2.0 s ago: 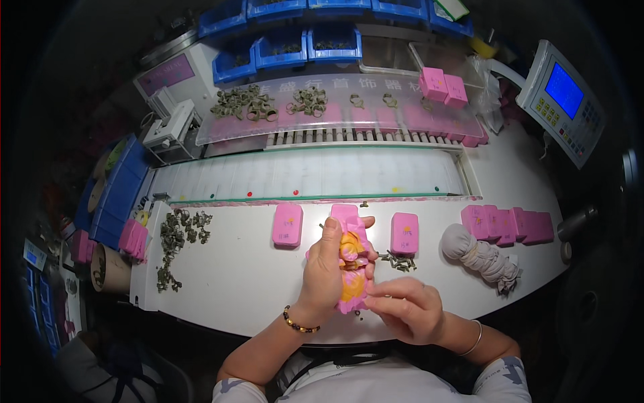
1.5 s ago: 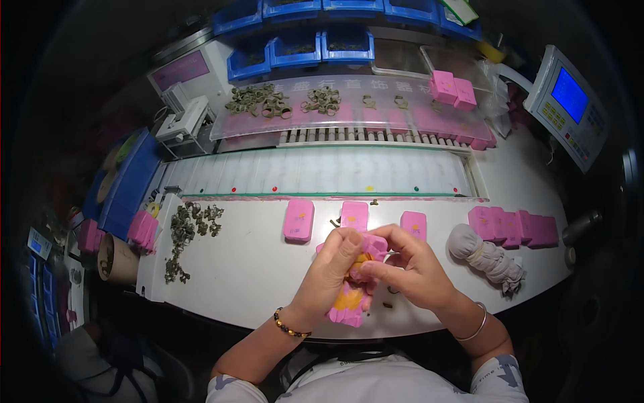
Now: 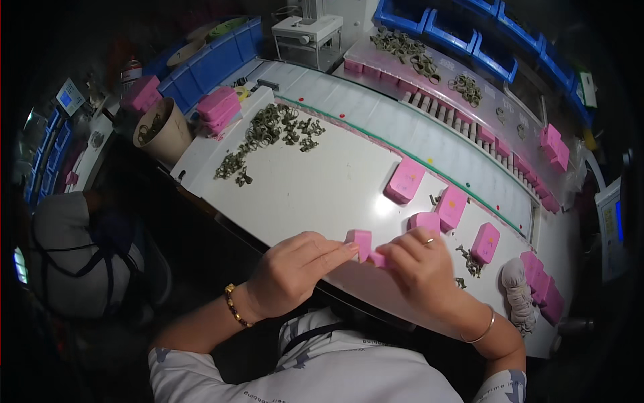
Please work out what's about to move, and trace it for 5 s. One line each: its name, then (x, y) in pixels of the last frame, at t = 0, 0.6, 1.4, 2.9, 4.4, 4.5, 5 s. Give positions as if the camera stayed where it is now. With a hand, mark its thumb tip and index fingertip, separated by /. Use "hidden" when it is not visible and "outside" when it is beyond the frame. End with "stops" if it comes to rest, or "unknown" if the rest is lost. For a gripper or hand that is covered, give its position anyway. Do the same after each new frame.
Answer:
pink rubber mold with orange interior: (366, 251) (389, 239) (460, 243) (432, 250) (450, 260) (457, 260) (444, 262)
white cloth powder bag: (518, 292) (518, 292) (518, 292) (518, 292) (554, 274) (517, 279) (496, 276)
left hand: (328, 262)/(355, 247) (362, 247)/(371, 220) (450, 237)/(438, 203) (419, 189)/(451, 218) (464, 214)/(469, 250) (466, 214)/(467, 242) (445, 220)/(450, 228)
right hand: (392, 268)/(388, 256) (423, 239)/(416, 232) (483, 214)/(469, 203) (426, 282)/(442, 247) (532, 285)/(561, 262) (496, 291)/(511, 272) (472, 288)/(466, 264)

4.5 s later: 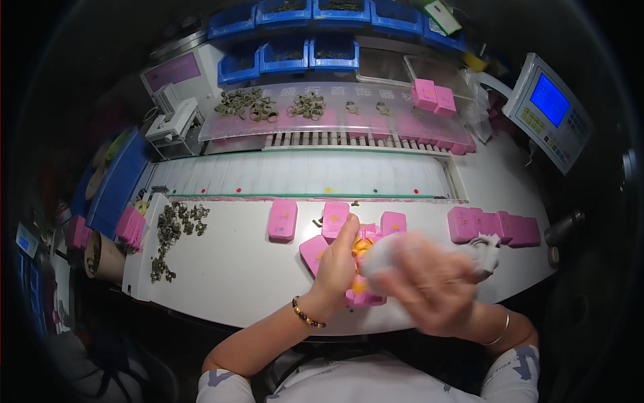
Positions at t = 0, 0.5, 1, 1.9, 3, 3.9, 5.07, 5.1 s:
pink rubber mold with orange interior: (363, 264) (343, 274) (344, 258) (351, 284) (352, 237) (231, 156) (192, 152) (192, 152)
white cloth powder bag: (415, 260) (392, 267) (458, 247) stops
left hand: (348, 221)/(368, 242) (324, 239)/(343, 239) (339, 238)/(358, 244) (371, 295)/(369, 275) (361, 265)/(343, 240) (271, 180)/(257, 162) (332, 219)/(328, 207) (334, 219)/(329, 207)
right hand: (403, 279)/(394, 261) (377, 287)/(347, 273) (402, 269)/(396, 232) (377, 308)/(376, 302) (363, 251)/(380, 211) (423, 169)/(430, 142) (420, 166)/(431, 138) (421, 172)/(431, 142)

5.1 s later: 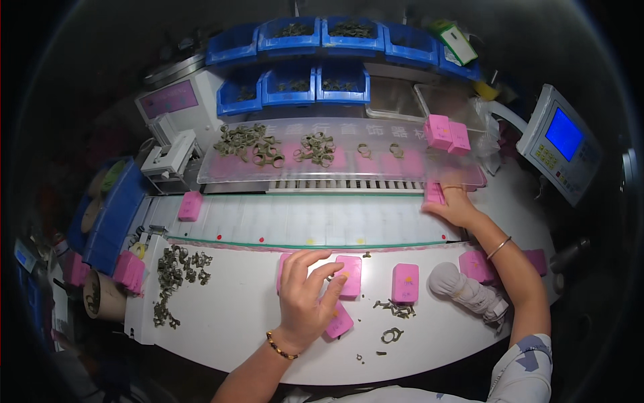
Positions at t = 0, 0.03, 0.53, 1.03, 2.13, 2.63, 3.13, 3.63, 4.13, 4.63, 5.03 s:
pink rubber mold with yellow interior: (435, 194) (437, 199) (400, 316) (392, 326) (359, 346) (344, 351) (348, 354) (338, 358) (330, 356) (333, 353) (325, 354)
left hand: (342, 278)/(339, 266) (345, 278)/(340, 266) (400, 330)/(401, 300) (372, 340)/(362, 322) (344, 365)/(308, 310) (355, 371)/(329, 320) (351, 366)/(343, 331) (354, 371)/(330, 328) (327, 354)/(319, 325) (310, 341)/(310, 313) (272, 343)/(318, 313)
right hand: (428, 204)/(440, 174) (429, 211)/(440, 179) (381, 353)/(401, 287) (372, 345)/(381, 297) (365, 353)/(347, 324) (346, 374)/(339, 329) (341, 378)/(349, 333) (355, 370)/(347, 353) (348, 366)/(344, 348) (370, 374)/(367, 336) (359, 385)/(362, 347)

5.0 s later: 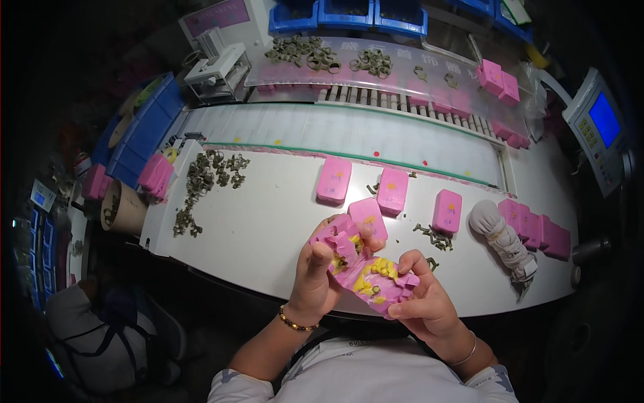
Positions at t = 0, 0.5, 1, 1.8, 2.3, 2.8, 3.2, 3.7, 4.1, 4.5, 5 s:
pink rubber mold with yellow interior: (362, 270) (365, 279) (364, 282) (370, 298) (372, 299) (372, 308) (367, 303) (370, 309) (372, 309) (374, 310) (377, 304)
small pink and yellow mold insert: hidden hidden hidden (413, 245) (402, 263) (408, 270) (442, 233) (436, 244) (438, 254) (418, 281) (448, 230)
olive-green wax jewelry pattern: hidden hidden hidden (398, 250) (389, 263) (387, 273) (391, 261) (391, 259) (390, 263) stops
left hand: (308, 244)/(360, 223) (341, 221)/(371, 235) (344, 227)/(370, 240) (382, 260)/(389, 240) (380, 260)/(382, 259) (381, 266)/(382, 270) (377, 256)/(377, 259) (377, 260)/(387, 261) (380, 265)/(384, 264) (379, 270)/(380, 270) (379, 269)/(377, 269)
right hand: (391, 315)/(401, 270) (381, 307)/(388, 287) (370, 284)/(370, 251) (414, 244)/(413, 234) (401, 264)/(402, 252) (403, 275)/(405, 263) (431, 232)/(423, 224) (411, 244)/(406, 242) (406, 253)/(401, 245) (412, 269)/(407, 256) (425, 236)/(431, 244)

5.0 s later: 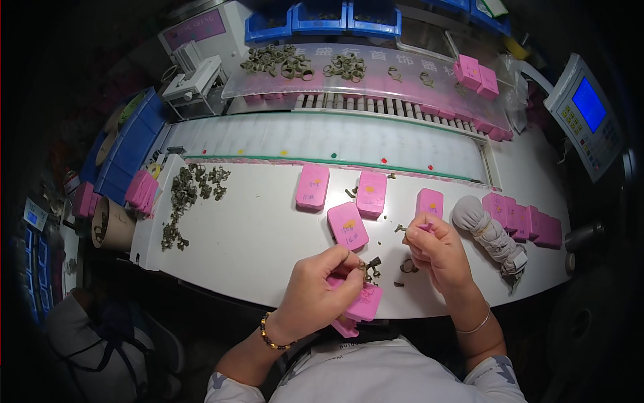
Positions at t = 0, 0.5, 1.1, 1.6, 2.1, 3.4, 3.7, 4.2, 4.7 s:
pink rubber mold with yellow interior: (359, 305) (358, 303) (329, 305) (192, 269) (187, 260) (336, 230) (335, 235) (341, 238) (335, 231)
small pink and yellow mold insert: (425, 228) (389, 283) (418, 240) (420, 230) (406, 243) (399, 257) (399, 257) hidden hidden
olive-green wax jewelry pattern: (370, 269) (369, 274) (337, 261) (184, 237) hidden hidden hidden hidden hidden
left hand: (359, 271)/(357, 271) (360, 274)/(359, 269) (323, 262)/(325, 263) (180, 236)/(183, 244) (176, 226)/(182, 235) (295, 184)/(365, 199) (270, 219)/(358, 197) (293, 224)/(365, 208) (275, 189)/(353, 193)
right hand: (403, 235)/(410, 243) (392, 278)/(383, 263) (402, 247)/(406, 241) (412, 240)/(409, 230) (403, 255)/(398, 238) (359, 302)/(342, 293) (370, 294)/(365, 288) (359, 282)/(358, 269) (378, 274)/(382, 266)

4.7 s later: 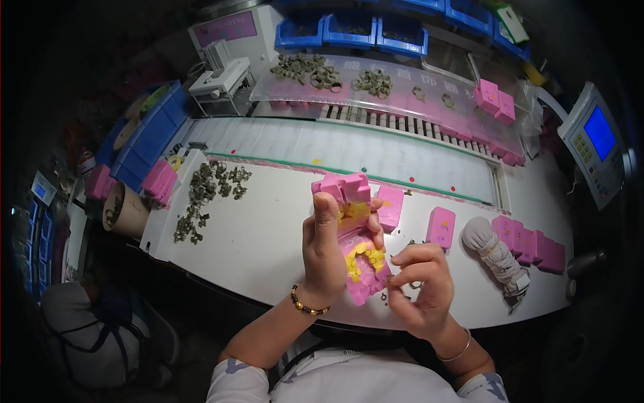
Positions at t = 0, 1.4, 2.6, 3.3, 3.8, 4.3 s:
pink rubber mold with yellow interior: (355, 239) (359, 216) (356, 260) (376, 259) (401, 276) (387, 276)
white cloth powder bag: (496, 256) (418, 285) (486, 271) stops
left hand: (304, 194)/(374, 205) (325, 213)/(375, 207) (317, 223)/(363, 226) (338, 211)/(388, 234) (377, 223)/(414, 244) (384, 331)/(386, 227)
right hand: (390, 284)/(396, 276) (418, 293)/(395, 270) (412, 284)/(403, 269) (468, 262)/(472, 256) (444, 271)/(448, 257) (410, 280)/(410, 276)

